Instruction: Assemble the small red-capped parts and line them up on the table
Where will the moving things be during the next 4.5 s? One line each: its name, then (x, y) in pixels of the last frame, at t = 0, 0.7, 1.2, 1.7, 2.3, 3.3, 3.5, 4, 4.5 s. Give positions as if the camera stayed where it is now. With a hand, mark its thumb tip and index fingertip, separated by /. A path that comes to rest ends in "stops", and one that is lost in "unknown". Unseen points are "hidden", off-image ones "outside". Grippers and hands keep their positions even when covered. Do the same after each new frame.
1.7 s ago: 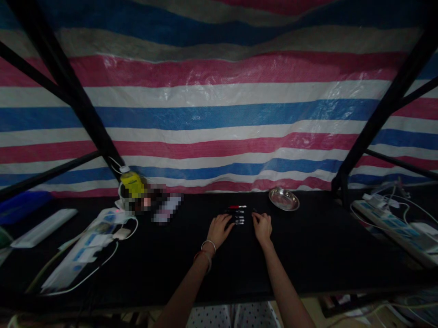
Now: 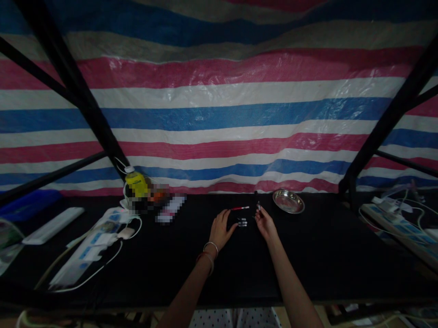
red pen-like part: (240, 209) (240, 209) (240, 209) (240, 209) (240, 209) (240, 209) (240, 209) (240, 208) (244, 200)
black pen-like part: (257, 202) (240, 214) stops
right hand: (260, 208)/(259, 207) (246, 215)/(244, 213) (250, 214)/(247, 208) (260, 211)/(258, 208) (259, 213)/(258, 212) (255, 216)/(255, 214) (258, 215)/(257, 213) (251, 211)/(248, 205) (251, 204)/(250, 202)

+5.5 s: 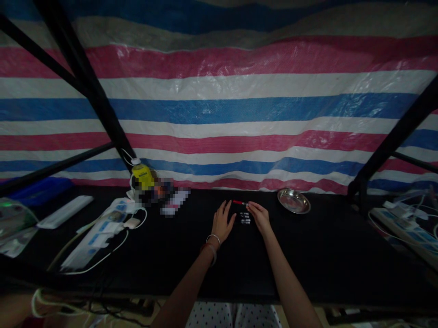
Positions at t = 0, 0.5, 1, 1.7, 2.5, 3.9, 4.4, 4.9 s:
left hand: (234, 215)/(231, 201) (234, 215)/(235, 205) (237, 217)/(236, 208) (238, 218)/(236, 209) (238, 218)/(235, 210) (237, 217)/(234, 209) stops
right hand: (249, 205)/(249, 202) (248, 206)/(248, 204) (248, 207)/(247, 205) (254, 205)/(251, 203) (264, 212)/(260, 211) stops

